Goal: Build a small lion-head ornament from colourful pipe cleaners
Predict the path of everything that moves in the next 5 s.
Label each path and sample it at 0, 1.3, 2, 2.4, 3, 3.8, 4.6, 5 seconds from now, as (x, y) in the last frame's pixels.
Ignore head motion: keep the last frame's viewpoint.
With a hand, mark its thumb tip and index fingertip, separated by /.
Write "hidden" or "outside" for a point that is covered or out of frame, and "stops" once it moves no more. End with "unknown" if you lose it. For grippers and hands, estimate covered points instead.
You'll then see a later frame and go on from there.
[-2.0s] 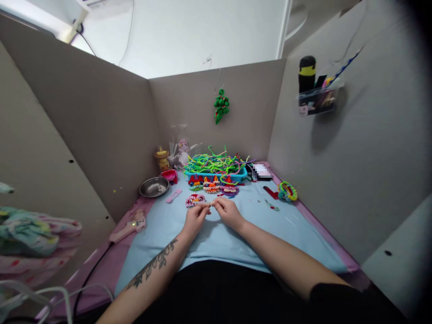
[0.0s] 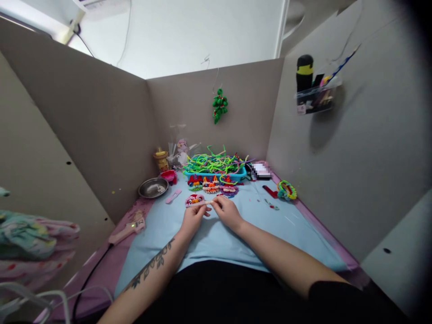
left hand: (207, 206)/(211, 208) (205, 207)/(209, 205) (206, 206)/(210, 205) (210, 212)/(210, 208) (211, 216)/(211, 204) (207, 208)/(207, 208) (205, 204)/(208, 207) (205, 204)/(207, 209)

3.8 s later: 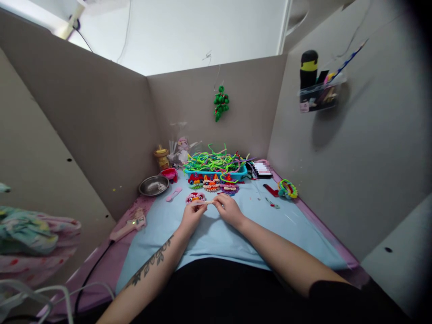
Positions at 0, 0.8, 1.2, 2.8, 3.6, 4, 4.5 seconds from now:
left hand: (208, 206)/(208, 205) (206, 202)/(209, 205) (205, 202)/(207, 207) (208, 203)/(210, 204) (205, 202)/(206, 200) (205, 202)/(205, 196) (206, 203)/(207, 205)

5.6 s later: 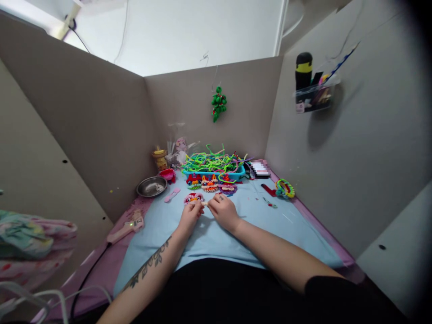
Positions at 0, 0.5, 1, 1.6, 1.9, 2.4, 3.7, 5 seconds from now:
left hand: (201, 200)/(204, 209) (203, 202)/(203, 210) (199, 202)/(201, 205) (196, 200)/(196, 209) (199, 201)/(200, 207) (206, 209)/(206, 200) (206, 197)/(207, 200) (201, 197)/(205, 197)
right hand: (210, 205)/(211, 208) (209, 208)/(209, 203) (213, 203)/(210, 200) (210, 205)/(210, 206) (212, 204)/(208, 199) (213, 205)/(214, 212) (208, 202)/(208, 206) (205, 207)/(203, 206)

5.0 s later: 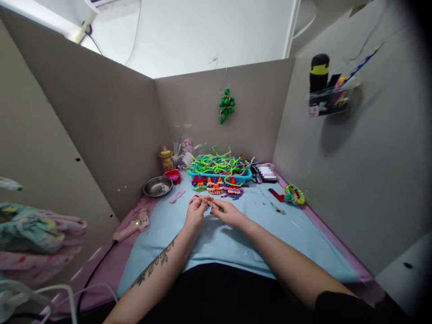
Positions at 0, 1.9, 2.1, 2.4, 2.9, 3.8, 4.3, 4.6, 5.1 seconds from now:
pale pink pipe cleaner piece: (208, 202) (210, 204) (210, 204) (209, 203) (196, 201) (196, 198) (198, 201) (200, 203) (209, 207)
right hand: (210, 210)/(208, 208) (211, 206)/(214, 215) (212, 206)/(216, 215) (212, 206)/(213, 210) (215, 209)/(214, 210) (267, 178)/(264, 178) (257, 194)/(254, 195) (238, 196)/(237, 196) (215, 207)/(214, 206)

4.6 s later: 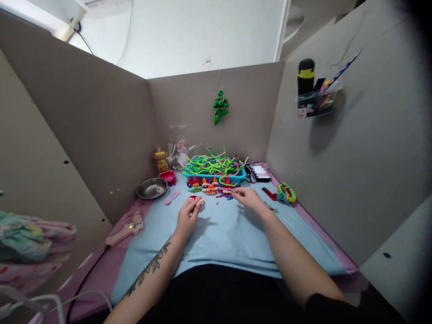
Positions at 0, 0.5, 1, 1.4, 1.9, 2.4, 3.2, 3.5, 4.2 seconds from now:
pale pink pipe cleaner piece: (196, 204) (205, 207) (206, 207) (206, 208) (206, 208) (205, 206) (205, 208) (205, 205) (207, 209)
left hand: (202, 206)/(203, 200) (207, 212)/(206, 207) (204, 209)/(204, 206) (207, 211)/(207, 209) (205, 207)/(205, 207) (204, 208)/(204, 205) (207, 209)/(207, 207) (206, 209)/(204, 206) (208, 210)/(208, 209)
right hand: (232, 195)/(231, 196) (211, 207)/(209, 206) (211, 206)/(211, 204) (207, 210)/(209, 208) (212, 207)/(211, 208) (209, 207)/(209, 204) (209, 209)/(207, 210) (209, 206)/(208, 204) (209, 211)/(208, 213)

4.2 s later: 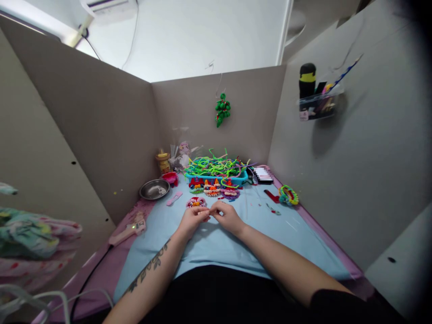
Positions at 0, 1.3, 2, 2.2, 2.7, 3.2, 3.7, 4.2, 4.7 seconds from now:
pale pink pipe cleaner piece: (209, 211) (207, 208) (205, 203) (202, 204) (204, 208) (203, 205) (205, 208) (204, 211) (205, 206)
left hand: (209, 212)/(210, 211) (208, 210)/(206, 207) (199, 205)/(200, 201) (203, 208)/(203, 204) (204, 210)/(205, 210) (203, 208)/(203, 206) (206, 211)/(206, 210) (205, 211)/(205, 214) (204, 210)/(203, 206)
right hand: (211, 212)/(210, 215) (209, 209)/(209, 208) (209, 202)/(211, 202) (205, 205)/(204, 204) (205, 210)/(206, 211) (205, 209)/(205, 205) (205, 210)/(208, 209) (208, 212)/(206, 214) (207, 206)/(209, 207)

